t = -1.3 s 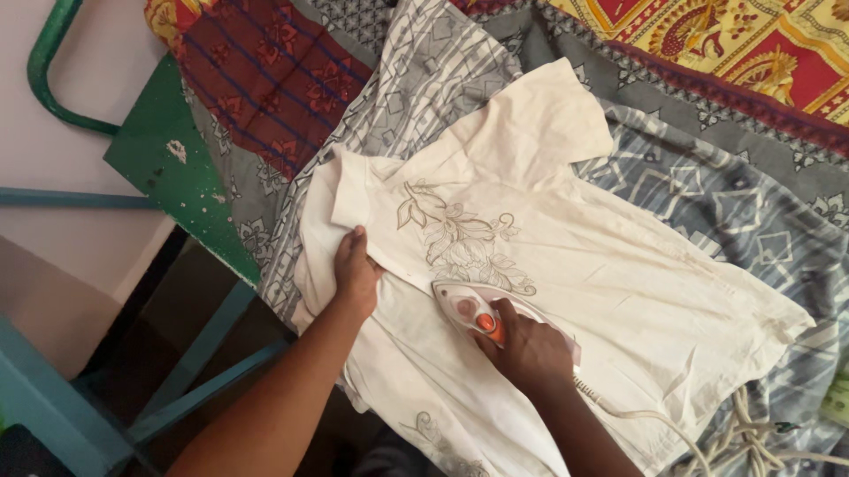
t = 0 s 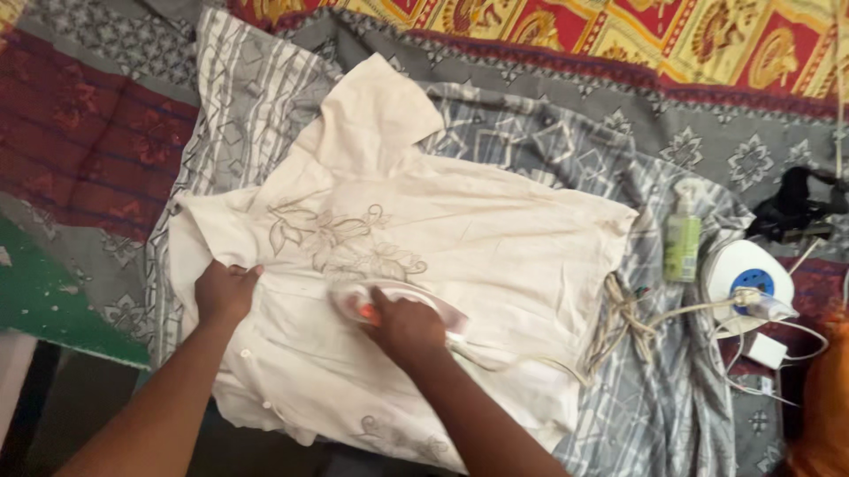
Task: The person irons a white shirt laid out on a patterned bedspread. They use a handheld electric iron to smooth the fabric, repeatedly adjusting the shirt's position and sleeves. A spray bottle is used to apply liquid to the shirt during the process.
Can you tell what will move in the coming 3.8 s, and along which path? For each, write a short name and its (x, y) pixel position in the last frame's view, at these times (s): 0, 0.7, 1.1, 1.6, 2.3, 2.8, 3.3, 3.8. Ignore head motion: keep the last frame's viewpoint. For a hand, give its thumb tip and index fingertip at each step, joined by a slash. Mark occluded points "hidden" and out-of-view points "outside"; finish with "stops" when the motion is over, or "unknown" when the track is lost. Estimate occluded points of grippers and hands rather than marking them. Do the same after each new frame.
white and pink electric iron: (395, 310) (606, 369) (578, 350) (513, 292) (533, 330) (604, 273) (602, 350) (621, 296)
left hand: (262, 271)/(239, 272) (279, 251)/(214, 231) (408, 294)/(365, 248) (389, 292)/(388, 230) (422, 293)/(440, 195) (423, 296)/(442, 200) (429, 295)/(443, 199) unknown
right hand: (361, 330)/(376, 289) (580, 381)/(588, 340) (555, 362)/(562, 321) (492, 297)/(511, 262) (532, 314)/(564, 314) (611, 254)/(625, 252) (599, 341)/(631, 324) (621, 280)/(651, 265)

